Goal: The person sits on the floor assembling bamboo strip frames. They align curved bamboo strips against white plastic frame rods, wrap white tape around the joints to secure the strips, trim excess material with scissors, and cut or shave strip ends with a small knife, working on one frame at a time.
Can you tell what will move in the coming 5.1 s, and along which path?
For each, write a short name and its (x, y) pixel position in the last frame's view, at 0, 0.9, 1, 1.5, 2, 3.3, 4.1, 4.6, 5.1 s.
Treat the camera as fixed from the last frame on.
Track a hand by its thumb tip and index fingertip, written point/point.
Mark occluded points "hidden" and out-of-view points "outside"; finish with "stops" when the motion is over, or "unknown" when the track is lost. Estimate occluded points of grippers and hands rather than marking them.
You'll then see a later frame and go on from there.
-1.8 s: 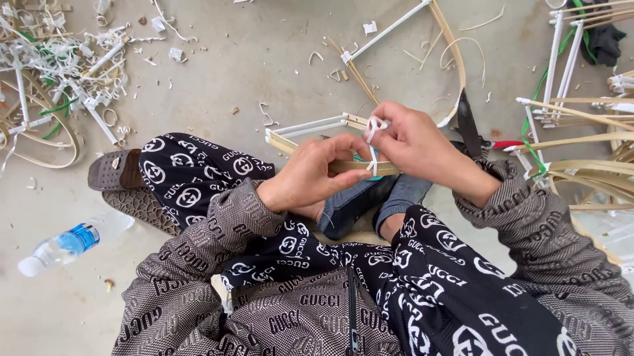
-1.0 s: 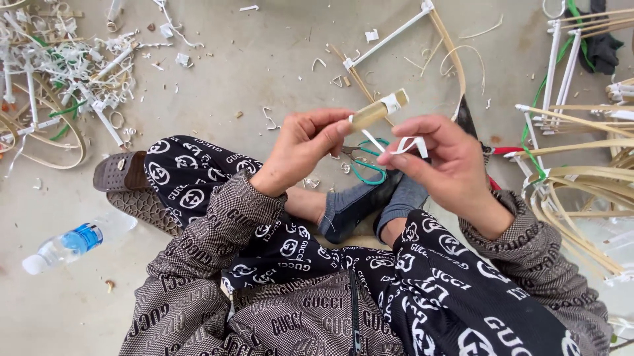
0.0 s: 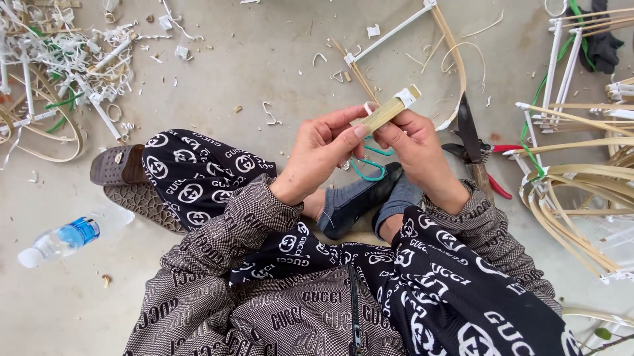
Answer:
curved bamboo frame with white rods: (382, 115) (360, 120) (359, 120) (393, 109) (375, 117) (384, 149) (394, 163) (394, 161) (394, 116)
white tape strip: (369, 109) (378, 118) (379, 111) (379, 117) (401, 128) (409, 166) (384, 126) (376, 132) (390, 112)
left hand: (361, 131)/(372, 108) (375, 149)/(386, 132) (374, 149)/(386, 130) (365, 135)/(378, 126) (357, 122)/(359, 124) (371, 156)/(375, 151) (376, 170)/(383, 157) (373, 165)/(379, 156) (374, 126)/(376, 127)
right hand: (382, 125)/(371, 113) (392, 124)/(390, 110) (384, 130)/(380, 120) (385, 142)/(377, 129) (397, 136)/(406, 135) (394, 163)/(402, 152) (384, 123)/(389, 124) (372, 116)/(378, 130) (415, 119)/(416, 114)

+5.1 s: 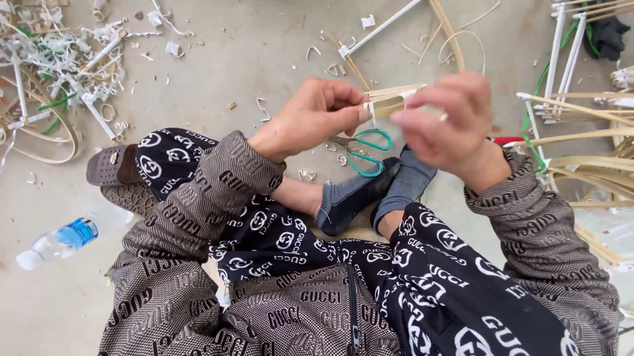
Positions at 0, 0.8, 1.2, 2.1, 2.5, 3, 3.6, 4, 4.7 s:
curved bamboo frame with white rods: (387, 106) (398, 135) (391, 150) (392, 110) (378, 101) (391, 147) (389, 156) (390, 159) (383, 163)
white tape strip: (381, 101) (391, 112) (382, 117) (382, 114) (384, 136) (383, 134) (381, 139) (378, 146) (361, 149)
left hand: (366, 116)/(369, 118) (380, 139)/(391, 133) (369, 153)/(375, 143) (379, 112)/(373, 124) (385, 128)/(391, 127) (368, 148)/(376, 143) (367, 161)/(370, 148) (367, 166)/(372, 149) (345, 168)/(358, 157)
right hand: (408, 108)/(408, 103) (394, 108)/(396, 106) (382, 118)/(386, 117) (380, 129)/(378, 131) (385, 131)/(395, 122) (385, 117)/(392, 115) (385, 123)/(390, 124) (377, 131)/(377, 136) (456, 95)/(448, 98)

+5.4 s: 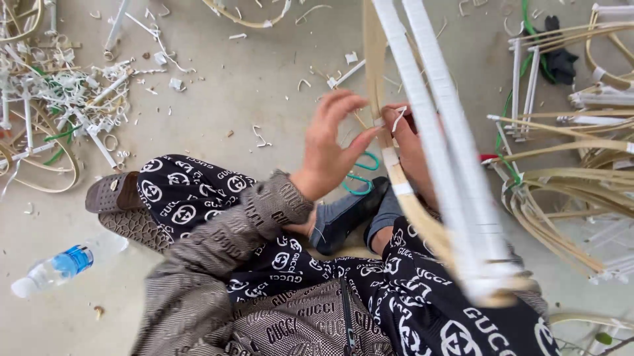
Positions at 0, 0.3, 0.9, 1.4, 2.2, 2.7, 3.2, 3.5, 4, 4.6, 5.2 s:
curved bamboo frame with white rods: (388, 150) (374, 138) (370, 137) (361, 137) (384, 106) (379, 113) (383, 115) (387, 113) (385, 114) (386, 116) (367, 115)
white tape strip: (398, 119) (398, 108) (382, 116) (369, 116) (375, 121) (369, 131) (376, 129) (381, 125) (382, 127) (381, 129) (371, 125)
left hand: (372, 129)/(361, 100) (373, 121)/(375, 109) (369, 123)/(379, 111) (359, 121)/(365, 111) (366, 125)/(372, 115) (365, 129)/(370, 120) (366, 129)/(375, 121) (372, 126)/(379, 117) (370, 126)/(379, 118) (370, 128)/(379, 121) (353, 128)/(359, 118)
right hand: (388, 114)/(385, 112) (393, 105)/(384, 107) (396, 98)/(394, 95) (386, 119)/(390, 108) (382, 119)/(385, 113) (374, 131)/(374, 125) (381, 128)/(382, 122) (386, 125)/(388, 119) (383, 125)/(386, 120) (383, 131)/(382, 123) (391, 131)/(392, 127)

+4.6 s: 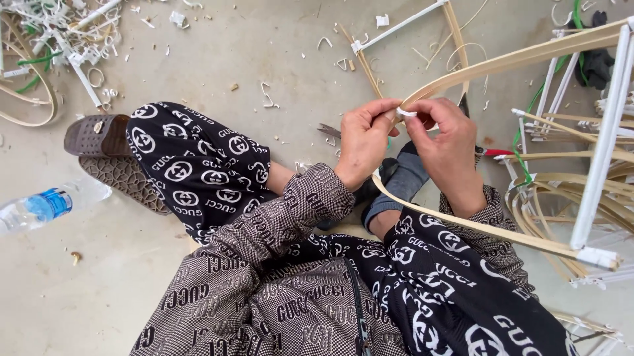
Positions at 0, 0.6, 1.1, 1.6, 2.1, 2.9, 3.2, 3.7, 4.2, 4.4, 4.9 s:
curved bamboo frame with white rods: (412, 99) (389, 94) (355, 78) (369, 92) (387, 108) (357, 84) (386, 94) (383, 90) (392, 91) stops
white tape strip: (407, 114) (394, 107) (332, 79) (345, 83) (365, 100) (337, 81) (364, 92) (381, 104) (387, 105) (380, 103) (389, 99)
teal-handled scissors: (334, 133) (334, 133) (351, 146) (395, 135) (407, 135) (378, 138) stops
left hand: (392, 109)/(402, 103) (372, 106)/(379, 96) (338, 89)/(348, 79) (347, 101)/(355, 91) (363, 115)/(374, 104) (340, 94)/(349, 84) (366, 107)/(374, 99) (364, 101)/(372, 93) (372, 101)/(380, 94) stops
right hand: (410, 116)/(410, 106) (414, 116)/(417, 113) (362, 159)/(364, 139) (385, 149)/(389, 133) (399, 143)/(396, 151) (376, 154)/(387, 141) (377, 118)/(385, 108) (392, 110)/(394, 103) (386, 121)/(387, 112) (384, 116)/(389, 109) (399, 99)/(402, 91)

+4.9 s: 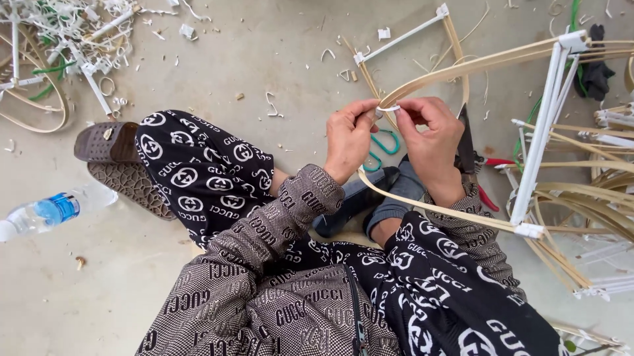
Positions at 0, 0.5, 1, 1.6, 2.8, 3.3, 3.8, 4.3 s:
curved bamboo frame with white rods: (392, 97) (395, 99) (402, 97) (402, 97) (400, 106) (402, 106) (400, 109) (396, 112)
white tape strip: (389, 109) (392, 110) (397, 109) (398, 110) (394, 118) (395, 118) (393, 121) (387, 123)
left hand: (371, 110)/(380, 101) (377, 110)/(385, 101) (383, 110)/(391, 102) (383, 109)/(392, 102) (381, 118)/(389, 110) (384, 118)/(393, 111) (381, 121)/(389, 112) (378, 121)/(386, 116)
right hand: (400, 109)/(403, 102) (397, 107)/(399, 104) (402, 105)/(407, 102) (400, 107)/(406, 106) (395, 119)/(400, 112) (401, 118)/(406, 110) (395, 123)/(398, 117) (390, 125)/(393, 117)

